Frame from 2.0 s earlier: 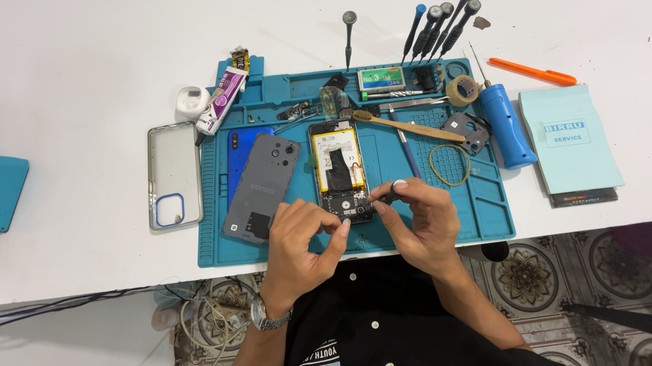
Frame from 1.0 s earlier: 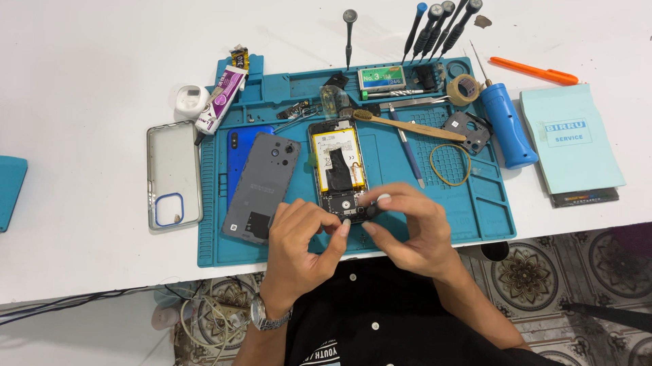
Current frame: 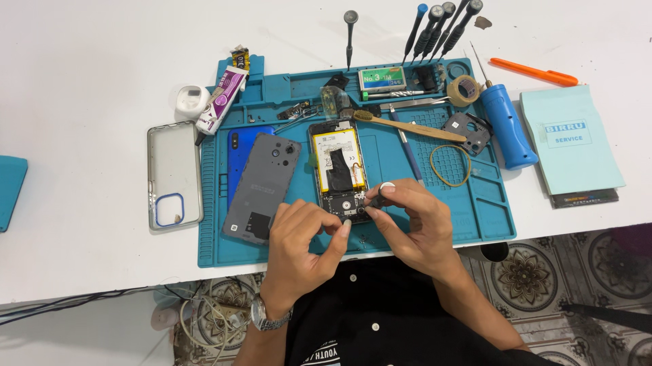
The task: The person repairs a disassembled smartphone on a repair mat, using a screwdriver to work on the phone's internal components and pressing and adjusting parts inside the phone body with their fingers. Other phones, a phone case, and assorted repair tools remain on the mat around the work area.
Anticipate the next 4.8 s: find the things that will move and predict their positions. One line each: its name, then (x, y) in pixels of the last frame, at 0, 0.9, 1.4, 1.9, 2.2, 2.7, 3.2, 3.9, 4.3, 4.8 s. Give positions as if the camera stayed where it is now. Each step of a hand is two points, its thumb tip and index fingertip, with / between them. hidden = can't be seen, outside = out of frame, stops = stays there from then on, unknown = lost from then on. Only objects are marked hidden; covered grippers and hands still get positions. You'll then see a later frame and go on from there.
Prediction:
black precision screwdriver with silver cap: (378, 200) (380, 196) (381, 196) (384, 196) (382, 195) (382, 195) (387, 193) (404, 188) (410, 190) (420, 165)
left hand: (349, 225)/(337, 233) (364, 237)/(349, 230) (368, 241)/(352, 231) (369, 240)/(352, 228) (369, 240)/(352, 228) (369, 239)/(352, 227) (375, 239)/(363, 220) (373, 218)/(368, 214) (375, 214)/(369, 215) (389, 188)/(384, 185)
right hand: (370, 214)/(385, 186) (374, 209)/(389, 181) (373, 210)/(388, 181) (375, 209)/(393, 180) (374, 209)/(389, 181) (374, 209)/(391, 179) (379, 206)/(400, 177) (392, 197)/(421, 171) (398, 199)/(427, 173) (405, 178)/(440, 144)

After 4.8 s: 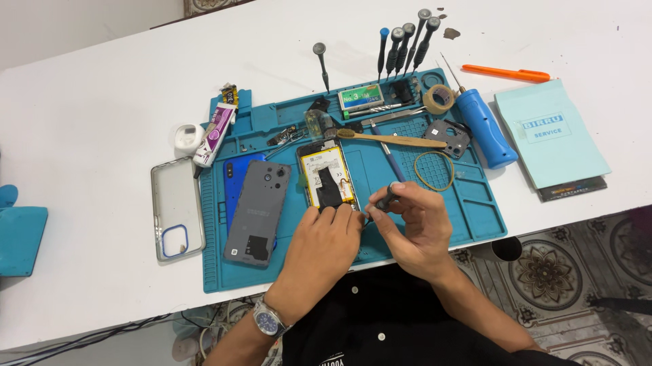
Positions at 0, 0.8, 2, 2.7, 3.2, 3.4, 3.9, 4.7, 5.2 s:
black precision screwdriver with silver cap: (384, 202) (410, 187) (337, 204) (325, 220) (342, 214) (343, 207) (347, 211) stops
left hand: (363, 224)/(358, 220) (361, 236)/(360, 236) (288, 217)/(289, 215) (322, 240)/(317, 210) (353, 255)/(339, 205) (343, 244)/(337, 223) (352, 256)/(337, 209) (355, 256)/(340, 203) (335, 250)/(326, 219)
right hand: (373, 215)/(400, 181) (400, 193)/(418, 163) (334, 210)/(344, 192) (337, 237)/(336, 211) (340, 236)/(350, 201) (340, 223)/(353, 189) (337, 225)/(351, 193) (351, 215)/(356, 201) (359, 215)/(360, 208)

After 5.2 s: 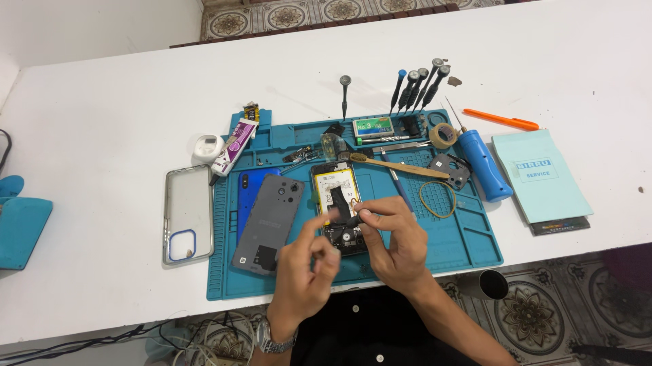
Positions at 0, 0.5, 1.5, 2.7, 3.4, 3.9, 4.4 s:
black precision screwdriver with silver cap: (352, 222) (353, 224) (345, 222) (343, 224) (356, 225) (379, 238) hidden
left hand: (339, 251)/(329, 227) (353, 260)/(340, 227) (313, 246)/(310, 276) (330, 249)/(328, 253) (325, 241)/(326, 253) (361, 263)/(356, 261) (361, 264)/(344, 268)
right hand: (361, 224)/(364, 216) (360, 225)/(363, 218) (354, 222)/(358, 216) (349, 220)/(350, 215) (375, 223)/(380, 215) (403, 226)/(410, 217) (380, 198)/(386, 190)

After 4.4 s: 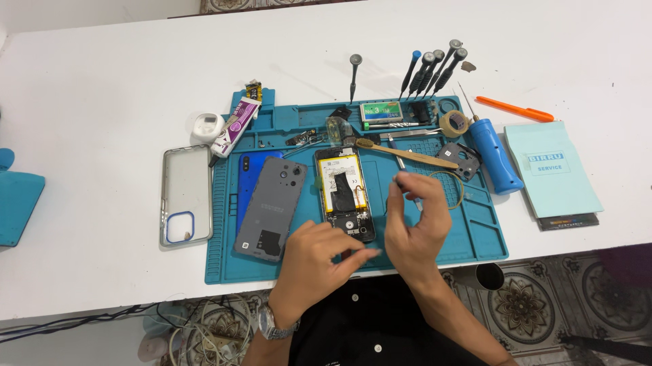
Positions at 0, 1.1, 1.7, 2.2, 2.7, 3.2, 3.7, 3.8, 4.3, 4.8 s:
black precision screwdriver with silver cap: hidden (333, 214) (344, 205) (344, 209) (335, 214) (342, 210) (362, 225) (365, 236) (366, 225) (345, 222)
left hand: (373, 255)/(355, 258) (291, 251)/(302, 281) (295, 249)/(309, 277) (299, 248)/(310, 275) (325, 236)/(320, 195) (321, 231)/(309, 192) (344, 235)/(339, 208) (346, 249)/(349, 248) (377, 252)/(363, 250) (366, 251)/(338, 246)
right hand: (397, 186)/(405, 178) (335, 227)/(343, 200) (343, 216)/(359, 187) (343, 218)/(353, 192) (336, 226)/(338, 204) (343, 229)/(341, 193) (360, 240)/(360, 209) (361, 252)/(362, 223) (368, 244)/(375, 206) (346, 234)/(354, 207)

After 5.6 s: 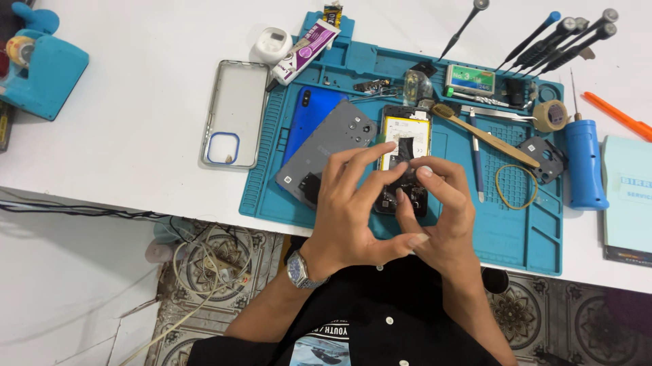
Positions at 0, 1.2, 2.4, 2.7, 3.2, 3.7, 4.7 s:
black precision screwdriver with silver cap: (407, 180) (457, 176) (442, 172) (440, 167) (423, 181) (432, 186) (423, 192)
left hand: (425, 240)/(397, 171) (364, 210)/(346, 201) (368, 212)/(355, 209) (380, 224)/(381, 173) (366, 211)/(363, 180) (379, 212)/(364, 142) (364, 208)/(359, 132)
right hand: (399, 191)/(425, 169) (422, 200)/(450, 164) (405, 202)/(425, 164) (407, 203)/(424, 168) (396, 204)/(401, 173) (399, 207)/(412, 171) (386, 221)/(401, 182)

